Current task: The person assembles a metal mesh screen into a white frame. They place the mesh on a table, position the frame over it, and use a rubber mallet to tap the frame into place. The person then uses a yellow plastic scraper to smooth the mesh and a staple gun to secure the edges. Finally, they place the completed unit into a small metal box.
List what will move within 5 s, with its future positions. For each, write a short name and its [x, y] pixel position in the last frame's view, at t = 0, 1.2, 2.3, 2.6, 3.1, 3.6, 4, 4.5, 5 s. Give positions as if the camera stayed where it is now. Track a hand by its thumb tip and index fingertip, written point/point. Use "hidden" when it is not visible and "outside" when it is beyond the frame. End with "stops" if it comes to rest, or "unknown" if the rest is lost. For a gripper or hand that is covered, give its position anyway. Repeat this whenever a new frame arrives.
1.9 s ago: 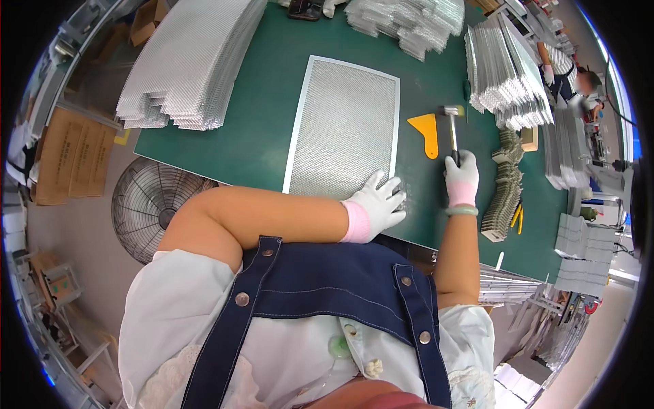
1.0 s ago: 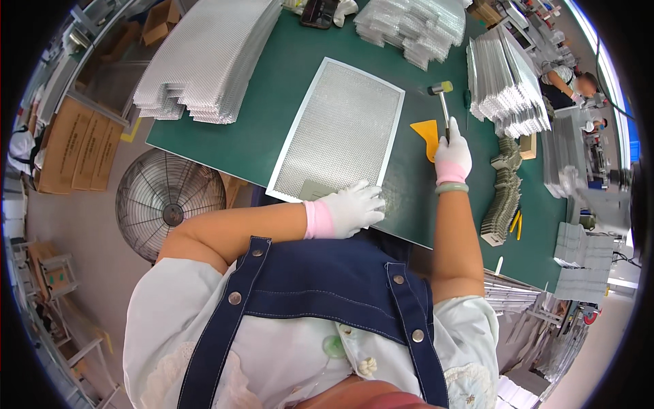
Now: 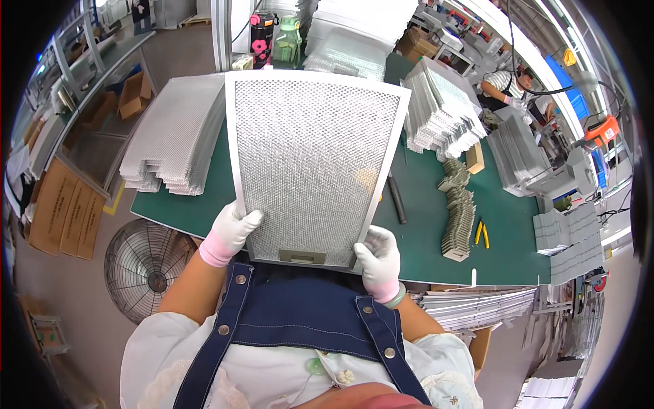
framed metal mesh filter: [312, 169] [314, 166] [321, 164] [321, 175] [309, 202] [322, 195] [480, 219] [504, 254] [509, 249]
left hand: [260, 213]/[268, 197] [257, 224]/[265, 206] [268, 212]/[260, 178] [249, 168]/[221, 138] [250, 176]/[247, 160] [236, 169]/[233, 157] [324, 202]/[324, 168] [303, 242]/[308, 214] [516, 121]/[528, 84]
right hand: [355, 247]/[366, 228] [356, 251]/[364, 231] [380, 222]/[385, 205] [405, 208]/[407, 192] [407, 216]/[404, 200] [412, 229]/[419, 208] [489, 282]/[489, 277] [500, 282]/[498, 288] [486, 266]/[491, 264]

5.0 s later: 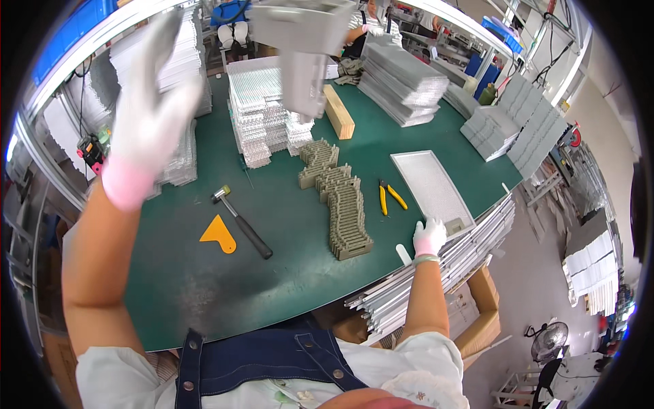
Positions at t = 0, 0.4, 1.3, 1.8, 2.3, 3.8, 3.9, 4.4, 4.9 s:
framed metal mesh filter: [432, 191] [413, 189] stops
small gray box of fasteners: [302, 51] [418, 69] [339, 188] [315, 263] [315, 267] [311, 265] [305, 257] [261, 299] [257, 288]
orange electric screwdriver: hidden hidden [304, 124] [303, 182] [295, 186] [275, 190] [260, 184] [260, 198] [264, 186]
thin green-handled pick tool: [245, 169] [245, 169] [245, 169] [245, 169] [245, 169] [245, 169] [245, 169] [244, 176] [371, 182]
left hand: [209, 90]/[198, 25] [402, 56]/outside [330, 217]/[350, 156] [316, 282]/[311, 229] [316, 285]/[314, 237] [317, 283]/[309, 238] [307, 279]/[297, 232] [264, 324]/[241, 278] [265, 311]/[245, 266]
right hand: [421, 223]/[427, 217] [417, 223]/[418, 216] [390, 218]/[394, 213] [342, 243]/[339, 235] [342, 268]/[334, 247] [331, 277]/[315, 270] [365, 234]/[366, 216] [249, 183]/[260, 176] [388, 201]/[390, 204]

